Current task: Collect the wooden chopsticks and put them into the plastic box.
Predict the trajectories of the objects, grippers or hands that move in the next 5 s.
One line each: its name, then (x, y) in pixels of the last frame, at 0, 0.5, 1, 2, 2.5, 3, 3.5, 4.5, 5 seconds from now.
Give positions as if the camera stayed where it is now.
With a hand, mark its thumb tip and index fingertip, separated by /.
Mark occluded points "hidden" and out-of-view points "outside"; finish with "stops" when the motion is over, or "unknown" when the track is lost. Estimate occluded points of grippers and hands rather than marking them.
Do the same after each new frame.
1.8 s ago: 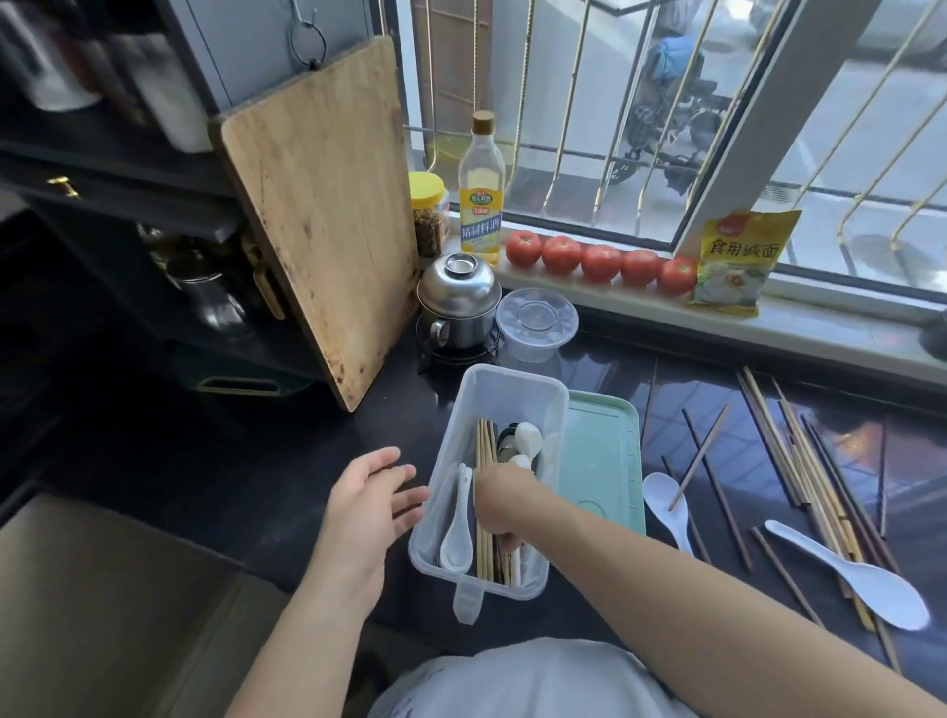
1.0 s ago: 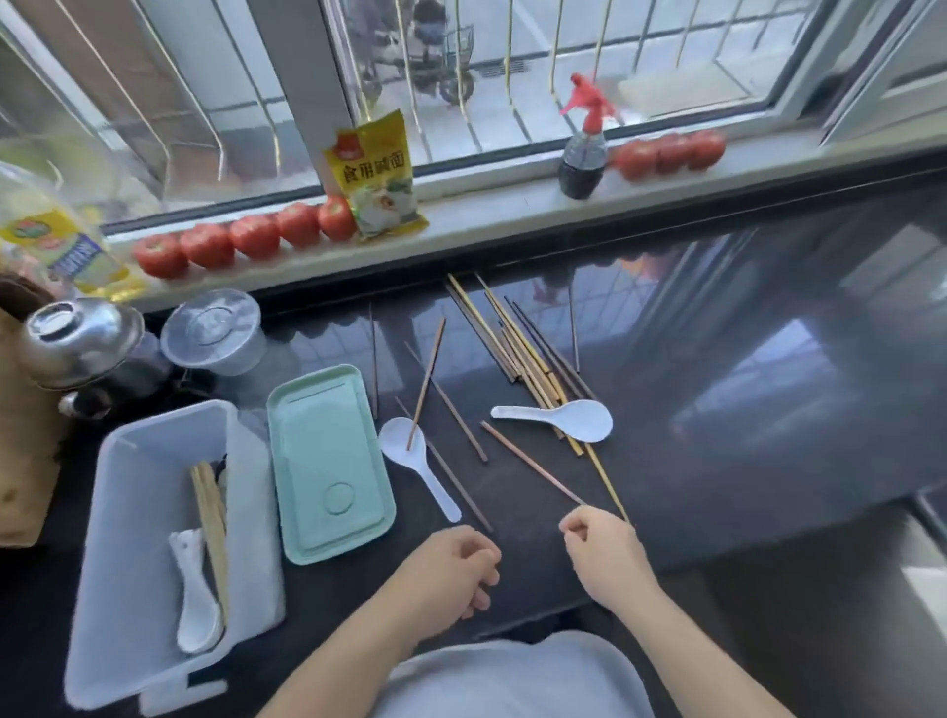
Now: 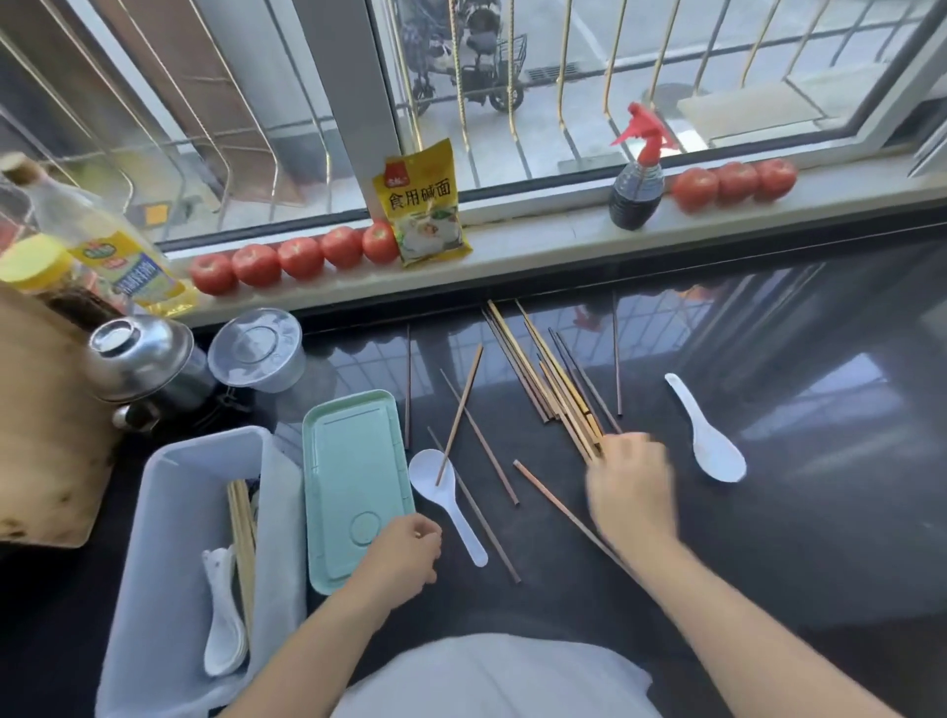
white round plastic spoon: (444, 496) (511, 539) (684, 430) (679, 440) stops
bunch of wooden chopsticks: (550, 378) (550, 378) (550, 378) (550, 378) (550, 378) (550, 378) (550, 378) (564, 401) (435, 500)
left hand: (427, 542)/(440, 541) (396, 538)/(406, 534) (425, 535)/(438, 539) (379, 548)/(388, 539) (413, 538)/(423, 533) (437, 510)/(456, 509) (402, 414)/(416, 424) (439, 504)/(451, 505) (462, 502)/(475, 508)
right hand: (602, 461)/(609, 458) (520, 550)/(538, 564) (668, 449)/(690, 449) (492, 507)/(500, 455) (561, 521)/(550, 487) (646, 548)/(649, 551) (532, 476)/(483, 497) (582, 473)/(598, 460) (599, 523)/(603, 502)

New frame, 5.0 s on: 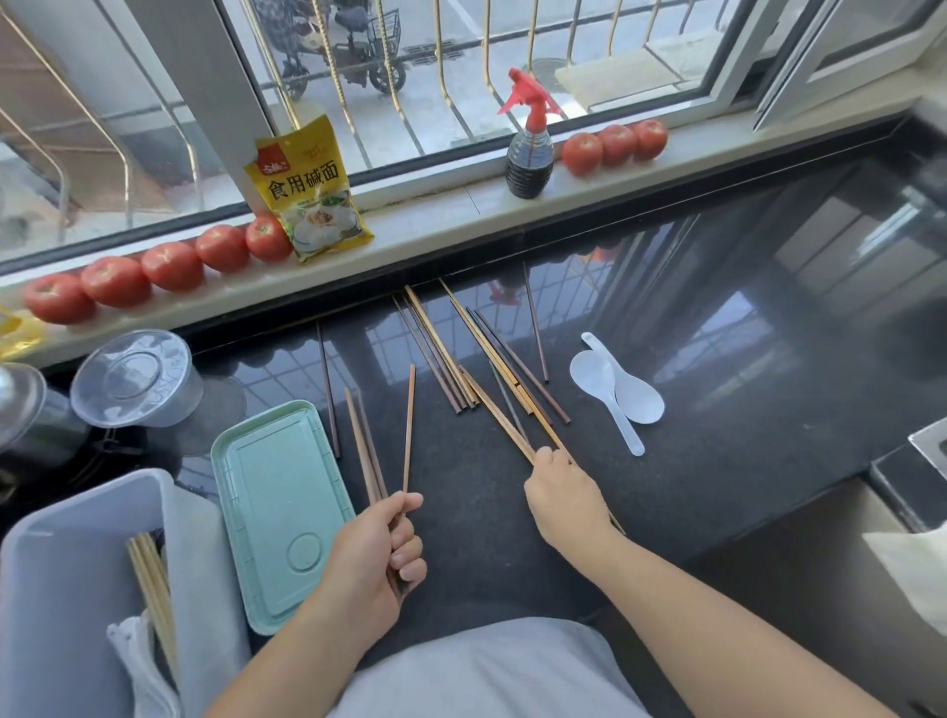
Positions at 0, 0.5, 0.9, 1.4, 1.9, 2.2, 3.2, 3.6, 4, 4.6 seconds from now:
bunch of wooden chopsticks: (377, 503) (371, 508) (290, 536) (327, 530) (366, 462) (363, 450) (336, 491) (310, 508) (316, 504) (333, 498)
left hand: (407, 499)/(421, 502) (378, 478)/(395, 480) (301, 512)/(308, 514) (350, 506)/(360, 506) (384, 434)/(398, 450) (398, 438)/(398, 449) (366, 487)/(379, 480) (349, 500)/(345, 506) (349, 496)/(347, 498) (367, 495)/(364, 496)
right hand: (545, 488)/(546, 467) (399, 540)/(403, 570) (438, 405)/(450, 358) (480, 446)/(478, 434) (392, 475)/(385, 474) (470, 435)/(416, 451) (392, 521)/(395, 526) (469, 385)/(479, 379) (498, 387)/(488, 361) (529, 370)/(529, 362)

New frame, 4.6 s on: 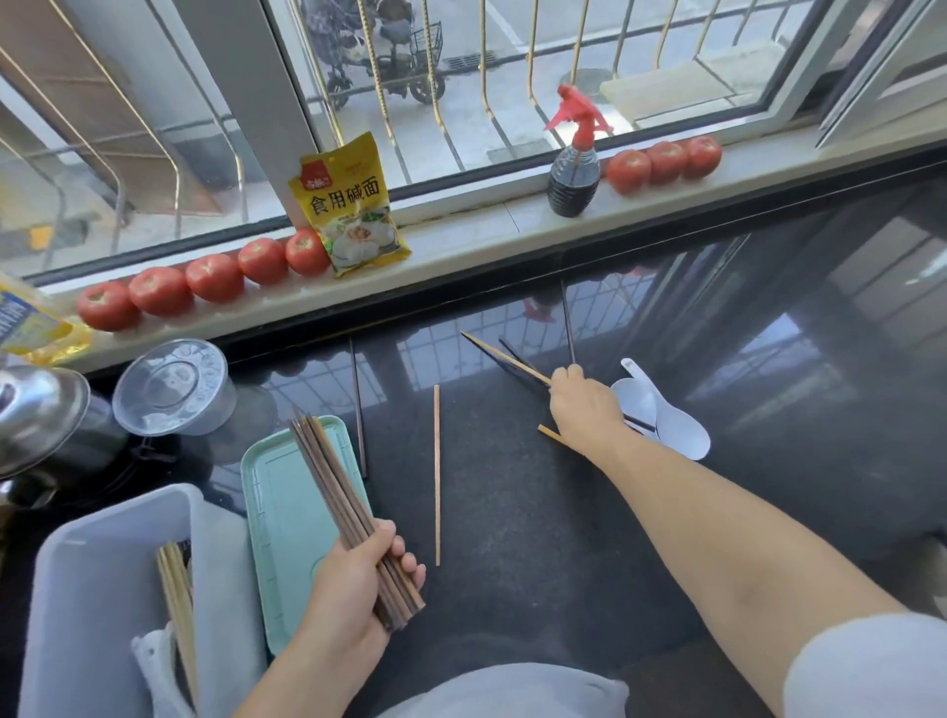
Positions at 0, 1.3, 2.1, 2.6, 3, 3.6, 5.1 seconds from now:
bunch of wooden chopsticks: (358, 523) (348, 530) (395, 477) (251, 533) (223, 564) (201, 574) (300, 527)
light brown wooden chopstick: (438, 475) (438, 475) (438, 475) (438, 475) (438, 475) (423, 480) (371, 531)
yellow wooden chopstick: (559, 438) (559, 438) (559, 438) (534, 538) (527, 441) (453, 440) (449, 471)
left hand: (394, 524)/(390, 526) (379, 517)/(420, 508) (448, 502)/(440, 501) (301, 539)/(290, 539) (272, 558)/(265, 560) (257, 562)/(252, 567) (333, 536)/(339, 543)
right hand: (565, 397)/(565, 388) (384, 530)/(378, 526) (488, 492)/(449, 504) (527, 633)/(529, 603) (534, 472)/(529, 453) (456, 441)/(423, 451) (383, 478)/(361, 468)

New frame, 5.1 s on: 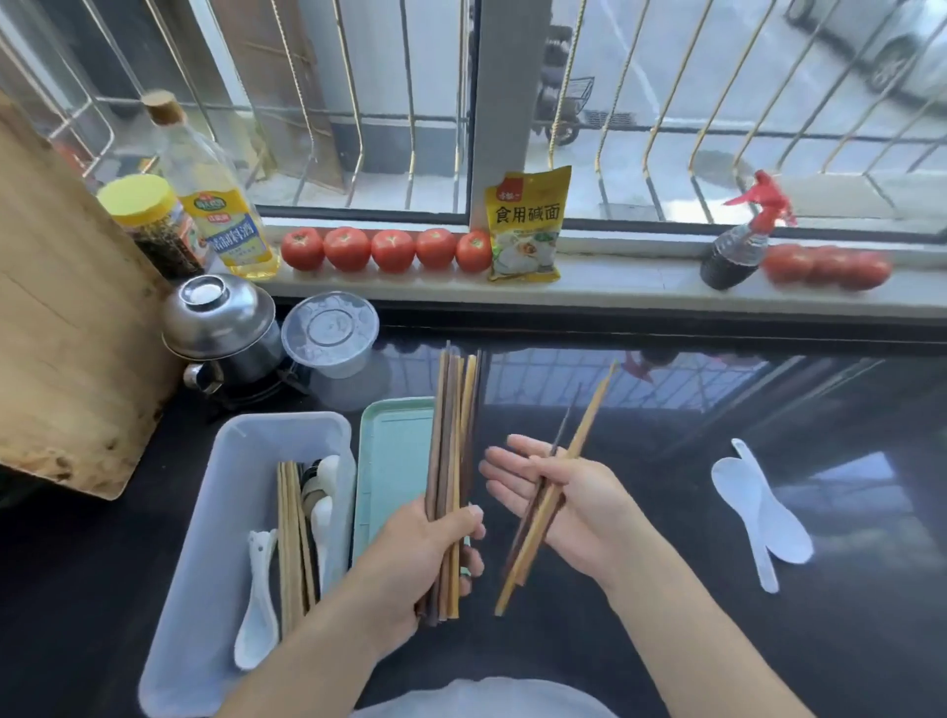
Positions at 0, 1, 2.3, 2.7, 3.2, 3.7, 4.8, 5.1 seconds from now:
bunch of wooden chopsticks: (450, 486) (436, 626) (67, 603) (60, 611) (114, 600) (53, 613) (70, 596) (101, 594)
left hand: (480, 504)/(476, 513) (474, 682)/(471, 652) (106, 577)/(105, 601) (95, 590)/(104, 597) (162, 581)/(186, 568) (99, 587)/(102, 588) (106, 589)/(116, 581) (142, 589)/(162, 575)
right hand: (527, 470)/(506, 454) (406, 410)/(415, 493) (267, 518)/(264, 516) (247, 530)/(257, 537) (196, 526)/(194, 567) (284, 547)/(275, 561) (272, 539)/(274, 549) (155, 565)/(150, 589)

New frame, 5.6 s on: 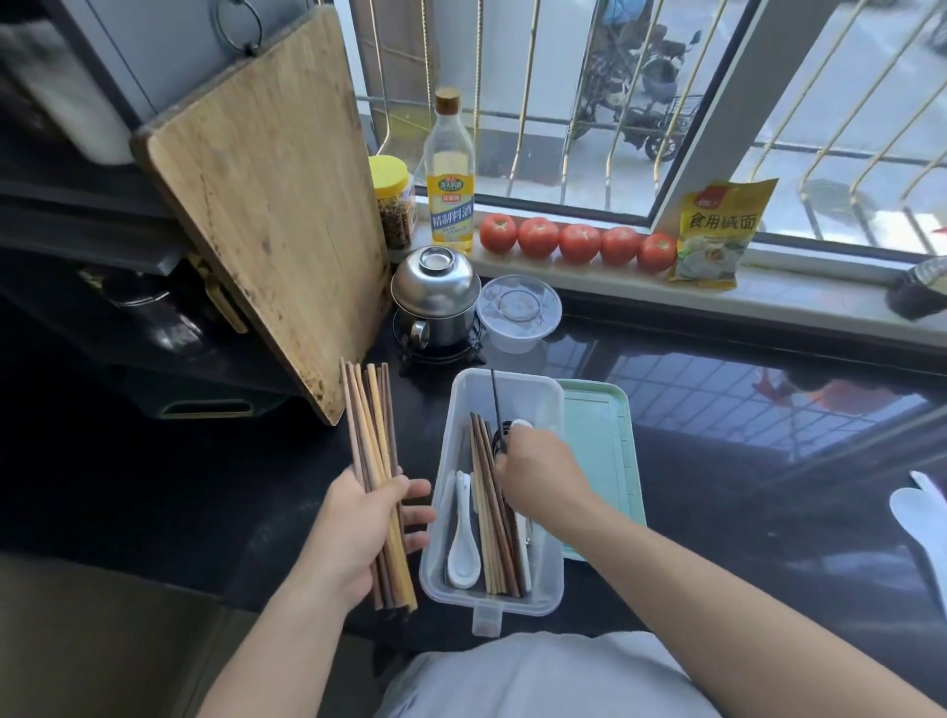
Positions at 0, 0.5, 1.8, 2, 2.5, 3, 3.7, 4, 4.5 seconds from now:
bunch of wooden chopsticks: (379, 484) (390, 486) (427, 496) (377, 491) (392, 495) (426, 502) (364, 501) (382, 490) (390, 495)
left hand: (406, 474)/(402, 466) (416, 477)/(418, 477) (459, 489)/(461, 490) (403, 473)/(406, 481) (413, 476)/(414, 474) (460, 486)/(469, 477) (391, 485)/(389, 476) (407, 473)/(405, 463) (418, 479)/(419, 474)
right hand: (517, 454)/(518, 463) (492, 454)/(496, 477) (512, 433)/(503, 450) (539, 419)/(538, 441) (488, 463)/(486, 485) (457, 462)/(466, 494) (479, 473)/(489, 478) (495, 476)/(496, 488) (520, 426)/(529, 453)

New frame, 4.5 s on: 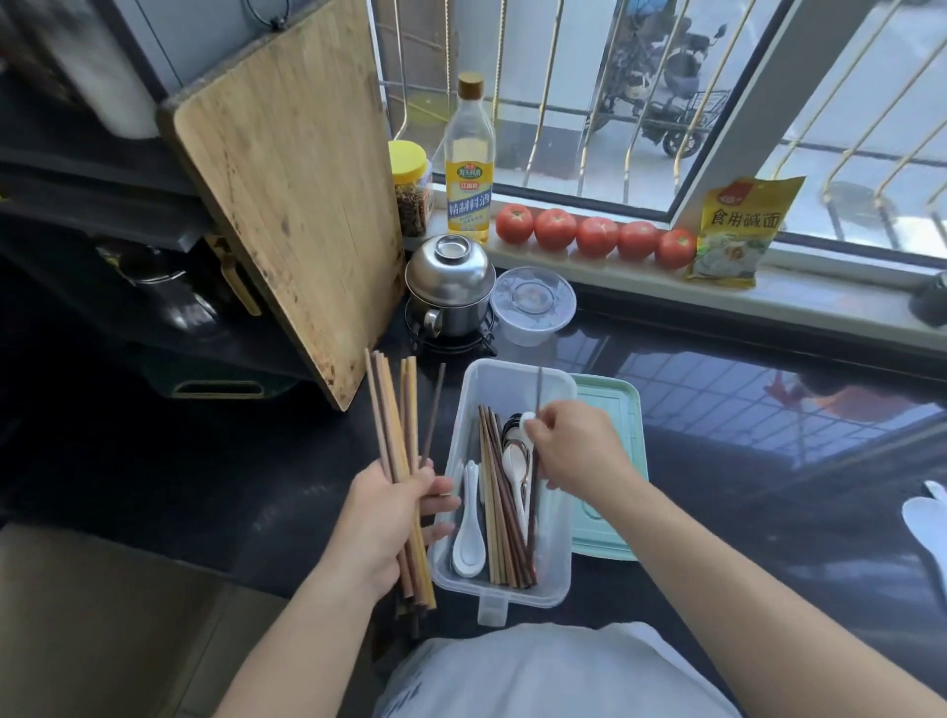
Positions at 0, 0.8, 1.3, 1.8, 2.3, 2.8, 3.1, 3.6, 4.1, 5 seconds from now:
bunch of wooden chopsticks: (401, 481) (437, 488) (392, 480) (413, 479) (392, 475) (397, 484) (452, 472) (392, 475) (394, 464) (402, 476)
left hand: (429, 467)/(430, 462) (469, 487)/(478, 479) (421, 471)/(422, 468) (441, 470)/(448, 464) (422, 461)/(421, 462) (421, 468)/(430, 465) (485, 465)/(492, 462) (419, 456)/(425, 452) (421, 444)/(431, 437) (428, 457)/(440, 448)
right hand: (532, 418)/(541, 445) (473, 462)/(472, 478) (521, 441)/(531, 449) (522, 444)/(514, 462) (548, 403)/(557, 432) (532, 424)/(537, 446) (506, 409)/(498, 426) (503, 475)/(499, 475) (531, 400)/(523, 405) (460, 427)/(464, 449)

